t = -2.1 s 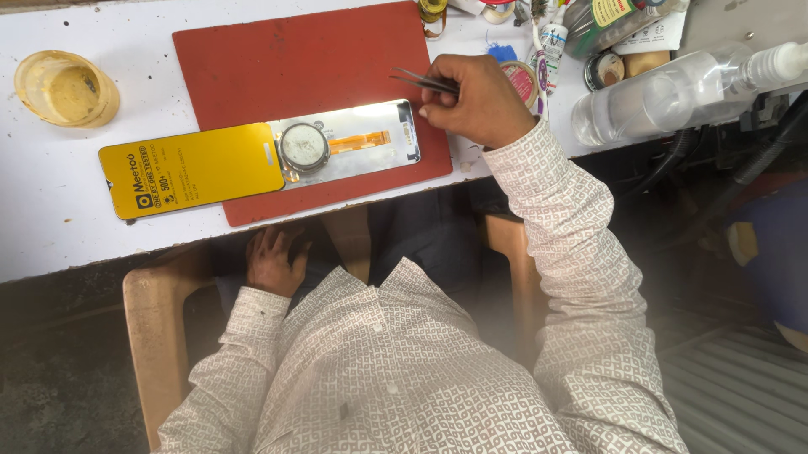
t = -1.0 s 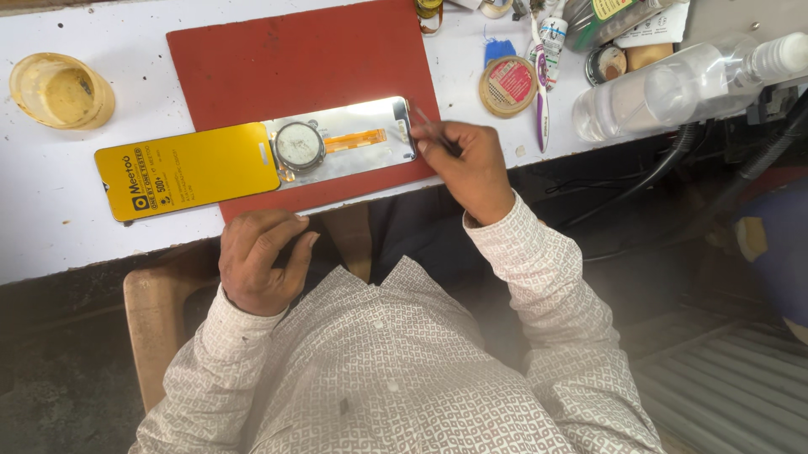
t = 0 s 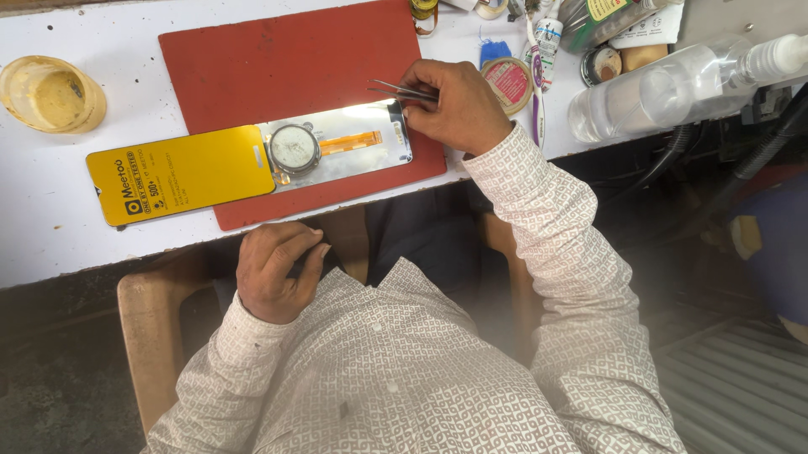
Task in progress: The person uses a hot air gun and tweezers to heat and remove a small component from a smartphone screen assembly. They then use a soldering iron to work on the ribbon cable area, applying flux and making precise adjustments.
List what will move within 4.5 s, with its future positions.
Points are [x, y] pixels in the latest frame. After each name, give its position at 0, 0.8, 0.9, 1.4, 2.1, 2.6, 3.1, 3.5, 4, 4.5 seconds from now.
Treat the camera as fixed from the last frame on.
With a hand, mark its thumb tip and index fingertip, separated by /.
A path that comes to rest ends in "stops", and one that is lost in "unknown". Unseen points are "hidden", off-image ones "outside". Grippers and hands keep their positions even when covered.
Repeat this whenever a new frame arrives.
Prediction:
metal tweezers: [407, 92] [431, 91] [441, 86] [417, 111] [471, 124] [478, 127] [447, 77] [442, 82] stops
right hand: [410, 110]/[408, 93] [430, 106]/[434, 95] [435, 103]/[437, 93] [431, 111]/[423, 99] [462, 132]/[459, 118] [485, 143]/[487, 127] [449, 88]/[460, 78] [514, 125]/[522, 119] outside outside

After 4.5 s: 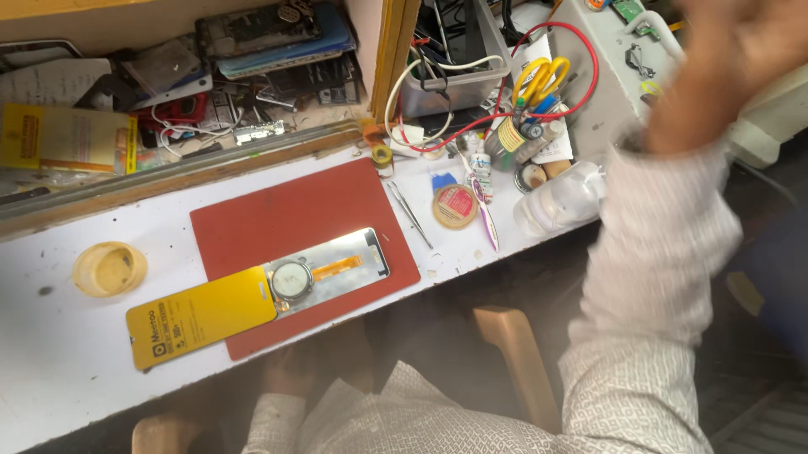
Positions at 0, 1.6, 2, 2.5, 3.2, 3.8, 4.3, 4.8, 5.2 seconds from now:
corded soldering iron: hidden hidden [470, 253] [458, 247] [429, 218] [470, 209] [469, 191] [588, 284] outside
yellowish plastic flux jar: [110, 269] [110, 269] [110, 269] [110, 269] [110, 269] [110, 269] [110, 269] [103, 291] [308, 380]
left hand: [319, 342]/[313, 323] [333, 352]/[333, 343] [358, 341]/[363, 328] [354, 347]/[363, 334] [360, 343]/[366, 332] [350, 335]/[353, 329] [142, 257]/[47, 231] [160, 304]/[75, 276] [321, 395]/[280, 353]
right hand: outside [743, 328]/[753, 305] [449, 253]/[449, 237] [438, 248]/[438, 238] [393, 214]/[394, 196] [446, 207]/[446, 196] [461, 181]/[452, 180] [574, 274]/[581, 267] outside

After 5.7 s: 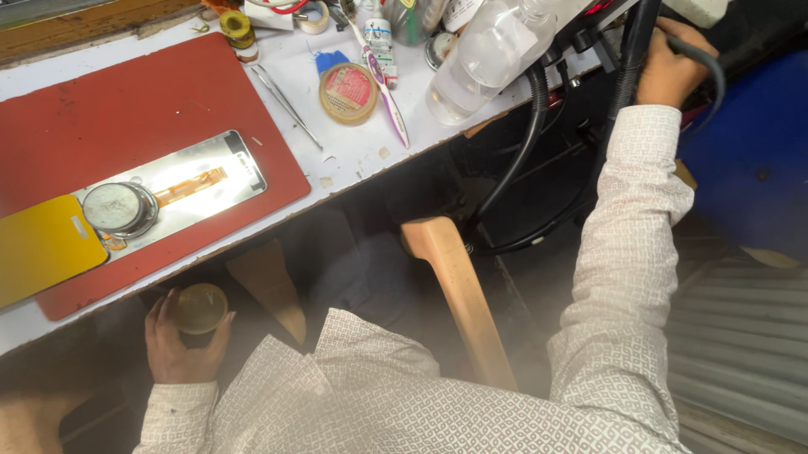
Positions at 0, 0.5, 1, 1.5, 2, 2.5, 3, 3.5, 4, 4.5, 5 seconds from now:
corded soldering iron: [679, 45] [679, 43] [738, 159] [753, 266] [674, 15] [671, 17] [769, 221] [379, 303] [290, 279] [273, 268] [352, 111]
yellowish plastic flux jar: [198, 308] [205, 307] [220, 317] [216, 326] [213, 329] [219, 328] [167, 338] [74, 281] [95, 220] [127, 219] outside
left hand: [230, 313]/[172, 292] [239, 314]/[182, 290] [252, 323]/[197, 297] [252, 334]/[195, 302] [248, 336]/[193, 305] [253, 334]/[199, 304] [218, 337]/[134, 313] [173, 288]/outside [189, 221]/[13, 192] [220, 229]/[58, 181] [1, 172]/outside
right hand: [658, 11]/outside [666, 9]/outside [766, 191]/[762, 173] [760, 247]/[758, 221] [614, 45]/[639, 36] [620, 37]/[637, 39] [771, 244]/[756, 204] [401, 332]/[382, 279] [281, 287]/[272, 247] [243, 262]/[232, 229] [375, 102]/[343, 99]

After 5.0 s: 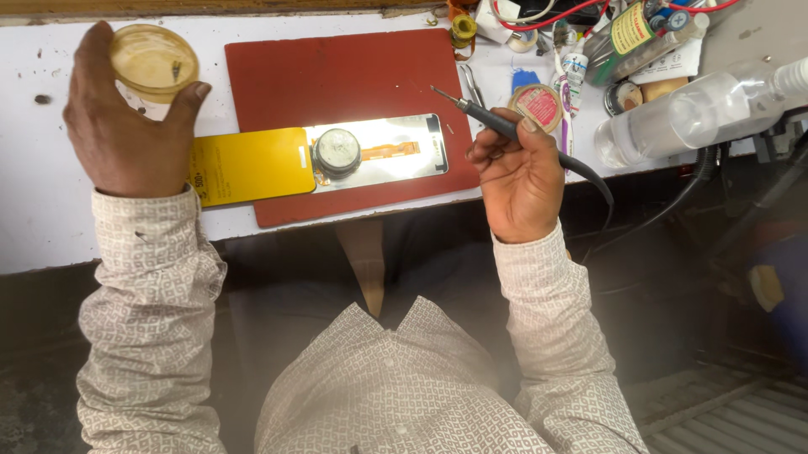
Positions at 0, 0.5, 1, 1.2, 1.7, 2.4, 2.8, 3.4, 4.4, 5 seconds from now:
corded soldering iron: [505, 127] [497, 135] [506, 178] [509, 183] [503, 189] [494, 197] stops
yellowish plastic flux jar: [151, 63] [143, 77] stops
left hand: [202, 92]/[106, 32] [182, 106]/[89, 56] [419, 231]/[413, 198] [423, 214]/[413, 177] [422, 214]/[402, 172] stops
right hand: [530, 126]/[500, 115] [475, 118]/[475, 105] [490, 164]/[495, 155] [494, 172]/[492, 159] [477, 181]/[481, 168] [469, 188]/[473, 176] stops

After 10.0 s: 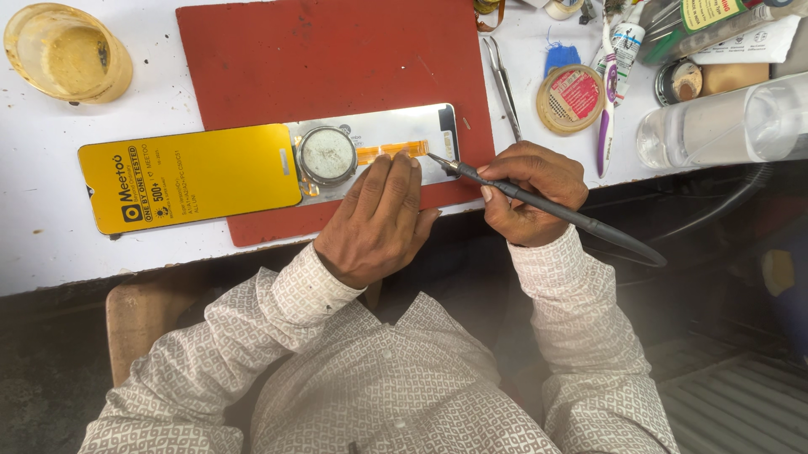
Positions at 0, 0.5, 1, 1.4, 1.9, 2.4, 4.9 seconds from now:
corded soldering iron: [509, 189] [512, 189] [509, 189] [513, 184] [518, 179] [534, 158] [540, 125]
left hand: [429, 207]/[407, 163] [428, 207]/[408, 163] [429, 207]/[409, 163] [429, 205]/[407, 162] [428, 205]/[406, 160] [396, 197]/[380, 159] unknown
right hand: [482, 182]/[487, 166] [484, 181]/[489, 165] [484, 180]/[488, 165] [487, 176]/[492, 162] [494, 168]/[501, 157] [504, 144]/[510, 134] [524, 112]/[529, 93]

